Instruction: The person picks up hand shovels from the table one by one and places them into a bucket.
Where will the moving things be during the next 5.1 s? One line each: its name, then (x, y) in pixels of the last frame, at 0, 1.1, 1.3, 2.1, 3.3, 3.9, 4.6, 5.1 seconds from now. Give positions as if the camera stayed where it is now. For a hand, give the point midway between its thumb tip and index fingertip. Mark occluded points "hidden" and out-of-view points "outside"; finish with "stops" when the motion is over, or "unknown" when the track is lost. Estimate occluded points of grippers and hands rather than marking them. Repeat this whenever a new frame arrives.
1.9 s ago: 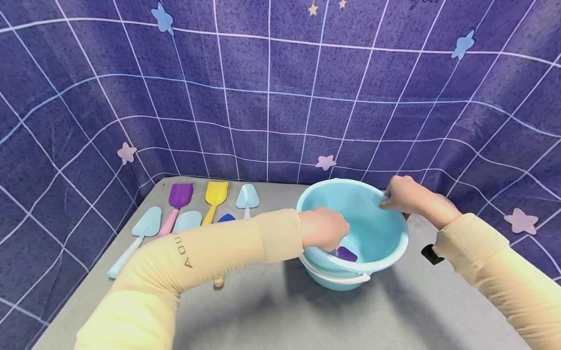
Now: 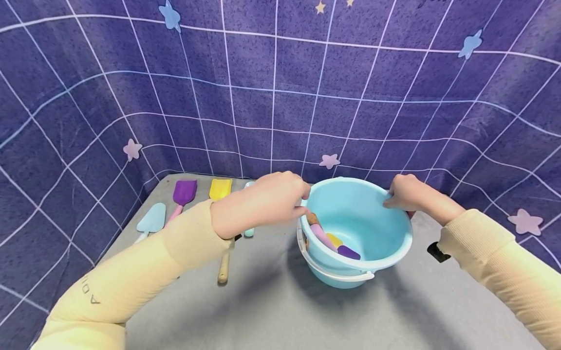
dark blue shovel with wooden handle: (227, 250) (227, 250) (227, 250) (227, 250) (228, 244) (223, 243) (218, 227) (219, 222)
left hand: (300, 210) (239, 208) (232, 216) (218, 240) (221, 256) (214, 258) (207, 239) (205, 231)

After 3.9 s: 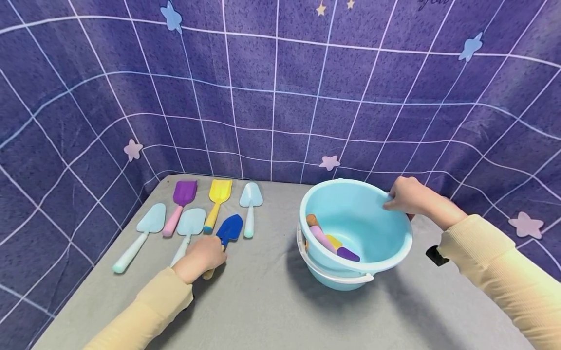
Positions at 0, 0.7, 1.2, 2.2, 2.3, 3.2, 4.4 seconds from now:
dark blue shovel with wooden handle: (223, 244) (217, 228) (219, 222) (214, 206) (214, 203) (225, 180) (269, 154)
left hand: (213, 259) (207, 239) (205, 231) (198, 212) (198, 208) (209, 185) (245, 162)

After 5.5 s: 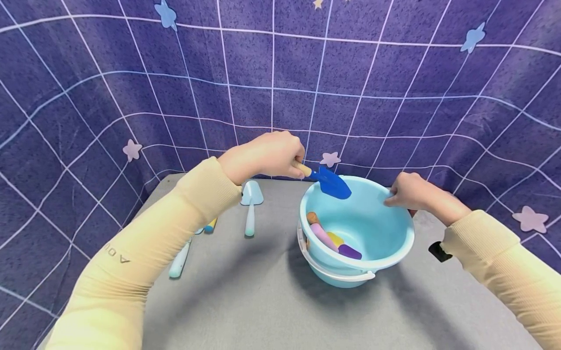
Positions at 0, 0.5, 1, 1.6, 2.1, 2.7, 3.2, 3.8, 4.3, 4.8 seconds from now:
dark blue shovel with wooden handle: (315, 175) (324, 193) (329, 203) (333, 213) (334, 218) (337, 223) stops
left hand: (293, 174) (307, 189) (314, 198) (324, 207) (326, 212) (327, 217) (324, 219) (321, 219) (322, 206) (314, 188)

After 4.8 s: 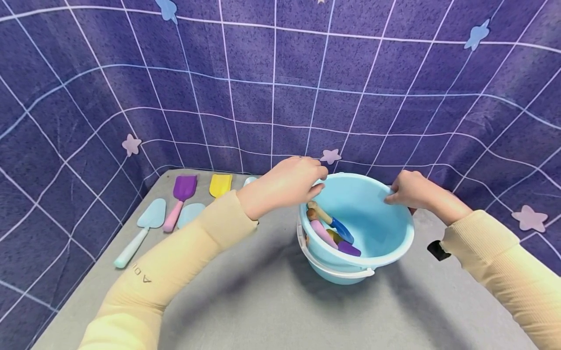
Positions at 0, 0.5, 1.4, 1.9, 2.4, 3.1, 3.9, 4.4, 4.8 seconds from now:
light blue shovel with mint handle: (251, 181) (251, 181) (251, 181) (251, 181) (251, 202) (250, 201) (249, 200) (246, 198) (243, 197)
left hand: (315, 185) (291, 171) (252, 180) (242, 193) (244, 208) (246, 216) (244, 211) (238, 207) (232, 202)

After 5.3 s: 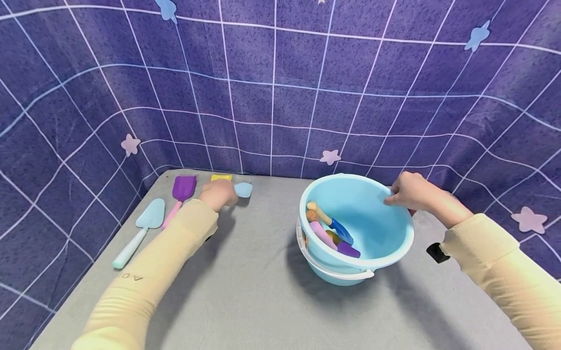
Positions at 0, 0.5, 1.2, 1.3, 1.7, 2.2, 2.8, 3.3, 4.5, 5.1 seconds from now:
light blue shovel with mint handle: (235, 193) (230, 187) (228, 181) (227, 179) (228, 175) (242, 173) (266, 177) (290, 187) (331, 208) (341, 220)
left hand: (222, 197) (216, 191) (215, 188) (216, 188) (214, 184) (222, 179) (238, 180) (263, 186) (318, 202) (329, 213)

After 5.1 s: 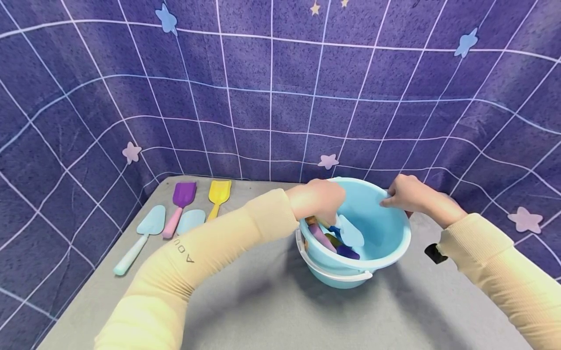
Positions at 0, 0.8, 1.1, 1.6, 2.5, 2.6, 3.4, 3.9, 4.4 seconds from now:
light blue shovel with mint handle: (337, 222) (341, 233) (343, 236) (346, 241) (345, 244) stops
left hand: (326, 216) (332, 230) (333, 233) (333, 235) (335, 242) (335, 242) (323, 232) (310, 223) (294, 214)

